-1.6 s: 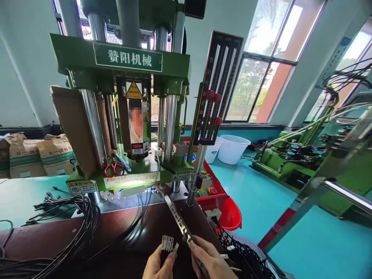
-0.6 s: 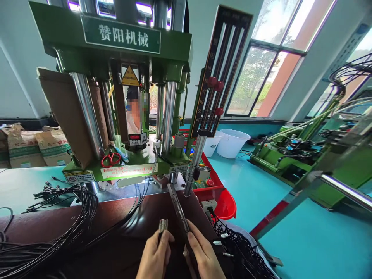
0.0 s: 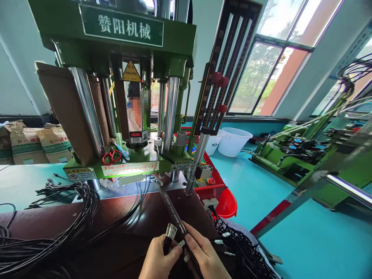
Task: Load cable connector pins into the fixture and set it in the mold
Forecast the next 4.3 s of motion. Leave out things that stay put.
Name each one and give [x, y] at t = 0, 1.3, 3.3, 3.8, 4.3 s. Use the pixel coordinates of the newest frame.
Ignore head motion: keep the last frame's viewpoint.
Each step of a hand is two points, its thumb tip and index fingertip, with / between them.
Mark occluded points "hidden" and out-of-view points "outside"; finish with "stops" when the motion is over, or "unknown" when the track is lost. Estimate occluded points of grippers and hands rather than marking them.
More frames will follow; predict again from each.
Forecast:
metal fixture bar: [179, 224] [179, 231] hidden hidden [170, 224]
bunch of black cables with bare metal connectors: [170, 235] [154, 225] [163, 238] [161, 241] [166, 233]
left hand: [179, 246]/[176, 252] [159, 222]/[160, 229] [152, 218]/[149, 243] [152, 221]/[149, 241] [155, 219]/[153, 222]

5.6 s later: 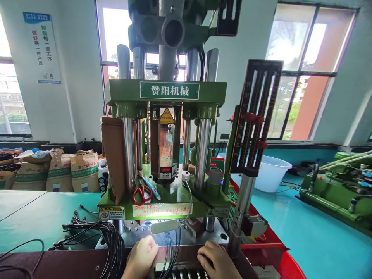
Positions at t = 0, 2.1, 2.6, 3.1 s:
bunch of black cables with molded plugs: [171, 252] [167, 243] [171, 241] [164, 264]
left hand: [154, 245]/[152, 252] [166, 235]/[168, 239] [172, 228]/[181, 234] [158, 252]/[168, 260]

